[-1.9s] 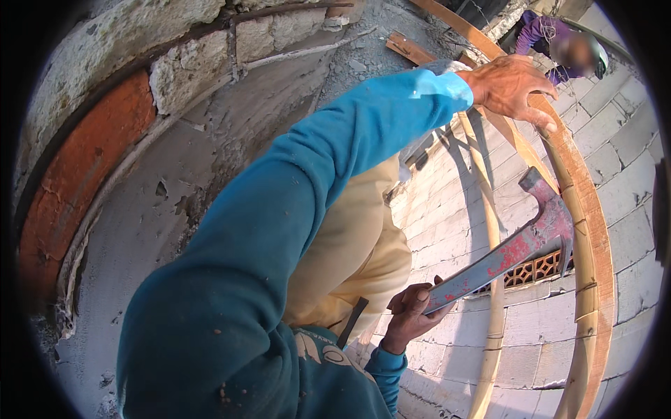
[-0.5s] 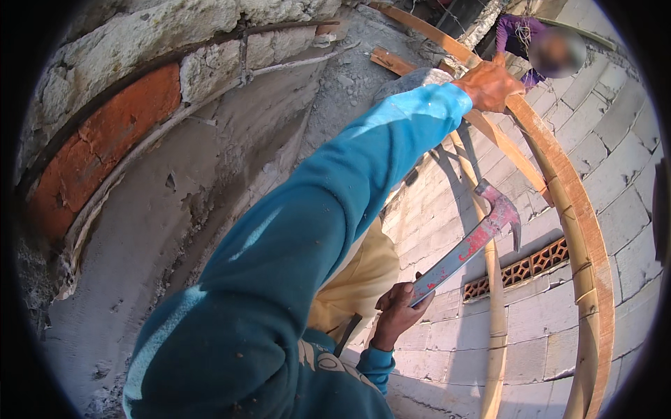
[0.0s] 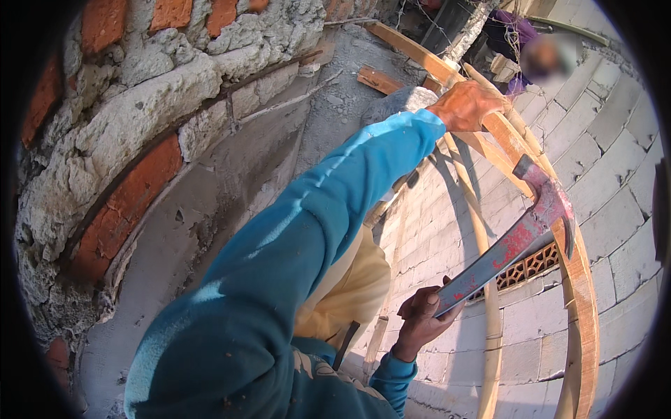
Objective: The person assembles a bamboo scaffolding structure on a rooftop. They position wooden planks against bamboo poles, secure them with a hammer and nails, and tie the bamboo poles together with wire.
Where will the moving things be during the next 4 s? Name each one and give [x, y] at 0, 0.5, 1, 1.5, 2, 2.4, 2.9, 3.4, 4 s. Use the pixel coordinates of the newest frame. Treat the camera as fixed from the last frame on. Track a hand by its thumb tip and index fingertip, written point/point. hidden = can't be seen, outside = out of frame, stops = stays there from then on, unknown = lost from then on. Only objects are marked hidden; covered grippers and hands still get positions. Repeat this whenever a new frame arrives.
red and grey claw hammer: [505, 251] [489, 28] [453, 11] [428, 2] [531, 55] [506, 134] [419, 184] [405, 158] [401, 171]
long wooden plank: [503, 131] [506, 150] [458, 95] [443, 84] [490, 133] stops
left hand: [486, 126]/[500, 111] [486, 125]/[485, 107] [487, 127]/[484, 117] [482, 129]/[478, 117] [478, 141]/[491, 112] [373, 30]/[369, 25] [357, 22]/[353, 20] [356, 27]/[355, 27] [355, 26]/[354, 26]
right hand: [439, 292]/[448, 278] [477, 58]/[479, 64] outside [427, 20]/[430, 30] [508, 77]/[507, 89] [463, 187]/[461, 193] [385, 233]/[393, 234] [375, 208]/[380, 209] [371, 216]/[377, 217]

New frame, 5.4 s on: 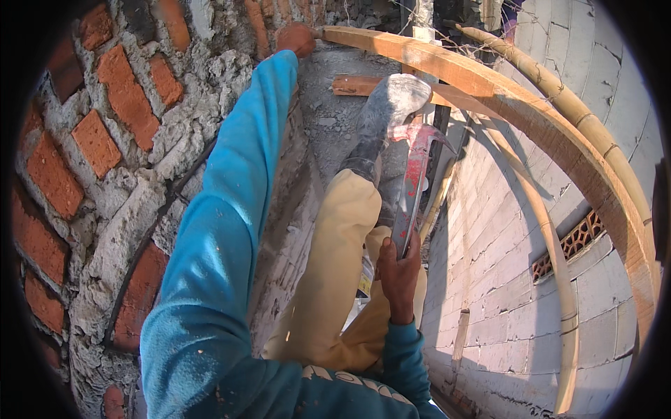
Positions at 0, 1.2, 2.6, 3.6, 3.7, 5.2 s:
red and grey claw hammer: [412, 189] [427, 306] hidden [343, 284] [338, 282] hidden
bundle of rusty tie wire: hidden hidden hidden [398, 274] [398, 274] [386, 184]
left hand: [310, 42]/[313, 36] [299, 240]/[298, 218] [237, 289]/[232, 263] [288, 279]/[293, 246] [284, 272]/[289, 236] [430, 312]/[444, 294]
right hand: [387, 240]/[394, 239] [408, 318]/[410, 313] [361, 304]/[361, 295] [324, 296]/[326, 290] [317, 292]/[317, 286] [333, 187]/[333, 184]

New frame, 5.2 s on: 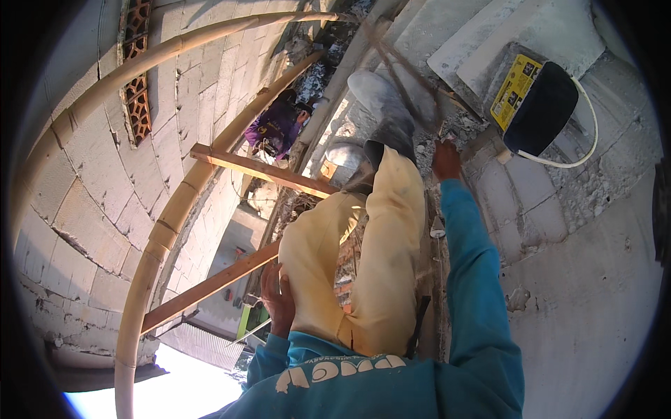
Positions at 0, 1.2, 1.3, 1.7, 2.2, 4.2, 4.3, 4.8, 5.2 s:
bundle of rusty tie wire: [407, 84] [417, 121] [406, 111] [390, 107] [400, 106] [413, 100] [413, 100] [413, 100] hidden
thin strands of tie wire: hidden hidden hidden hidden hidden [625, 287] [628, 274] [340, 202] [232, 284]
left hand: [285, 277]/[281, 266] [426, 170]/[421, 156] [423, 168]/[424, 160] [396, 143]/[401, 134] [411, 143]/[413, 136] [481, 188]/[464, 165] [484, 217]/[470, 197] [302, 207]/[377, 183] [210, 264]/[218, 254]
right hand: [436, 152]/[438, 147] [419, 183]/[415, 169] [416, 185]/[413, 173] [409, 159]/[406, 152] [428, 157]/[421, 155] unknown

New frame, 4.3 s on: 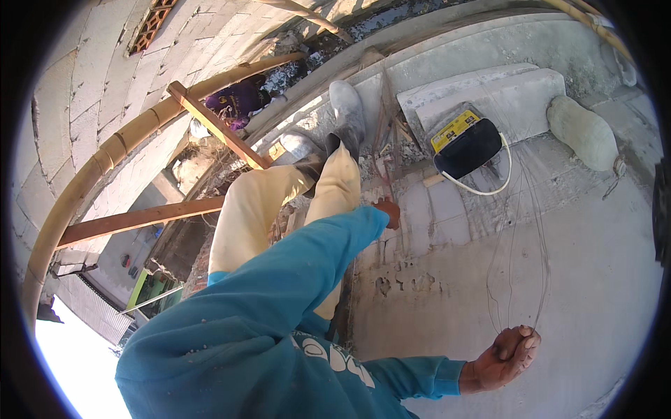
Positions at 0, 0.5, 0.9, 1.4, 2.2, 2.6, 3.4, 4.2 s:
thin strands of tie wire: [521, 246] [348, 125] [195, 190] [160, 225] [167, 270] [137, 261] [123, 249] [50, 174]
left hand: [399, 224]/[390, 206] [316, 124]/[361, 132] [178, 168]/[192, 160] [146, 226]/[146, 206] [148, 272]/[144, 261] [132, 266]/[127, 255] [118, 257]/[113, 245] [67, 219]/[74, 207]
right hand: [532, 343]/[526, 336] [408, 244]/[393, 223] [293, 278]/[284, 265] [238, 274]/[252, 269] [208, 279]/[224, 261] [151, 281]/[144, 247] [147, 267]/[143, 239] unknown

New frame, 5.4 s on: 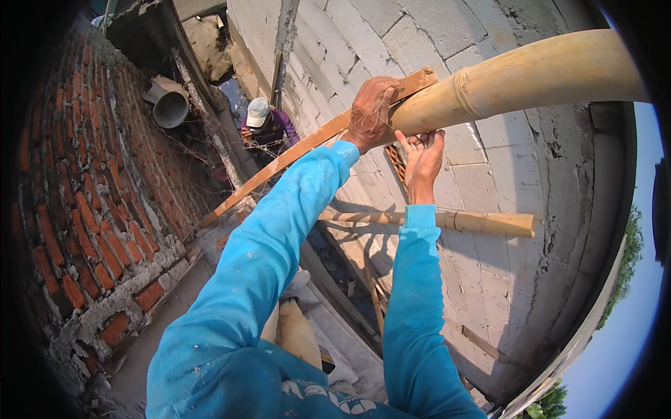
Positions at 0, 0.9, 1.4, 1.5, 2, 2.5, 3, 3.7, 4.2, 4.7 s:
thin strands of tie wire: [396, 120] [402, 128] [408, 128] [408, 126] [407, 128] [392, 123] [404, 121] [398, 118] [404, 120] [398, 115]
left hand: [392, 86]/[396, 84] [394, 123]/[405, 109] [385, 125]/[403, 121] [383, 123]/[399, 122] [406, 115]/[427, 123] [395, 107]/[404, 106] [390, 102]/[398, 99] [388, 104]/[427, 115] [392, 106]/[405, 105] [402, 107]/[409, 106]
right hand: [434, 131]/[422, 126] [412, 128]/[412, 121] [395, 134]/[411, 127] [391, 132]/[412, 128] [396, 125]/[397, 128] [391, 124]/[396, 125] [391, 129]/[420, 140] [391, 130]/[403, 119] [400, 139]/[412, 124] [390, 124]/[404, 116]

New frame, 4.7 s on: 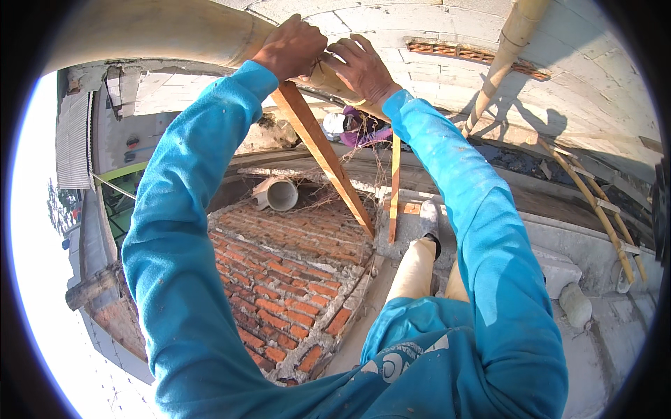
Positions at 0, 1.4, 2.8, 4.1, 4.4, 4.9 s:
thin strands of tie wire: [319, 65] [324, 56] [322, 66] [306, 60] stops
metal pliers: hidden hidden hidden [485, 258] [480, 267] [478, 300]
left hand: [308, 61]/[309, 54] [293, 80]/[299, 60] [281, 75]/[290, 48] [222, 58]/[250, 26] [234, 60]/[260, 31] [268, 57]/[288, 35]
right hand: [331, 71]/[322, 57] [323, 60]/[331, 50] [312, 71]/[331, 62] [482, 264]/[486, 265] [476, 267]/[477, 269] [477, 300]/[477, 301]

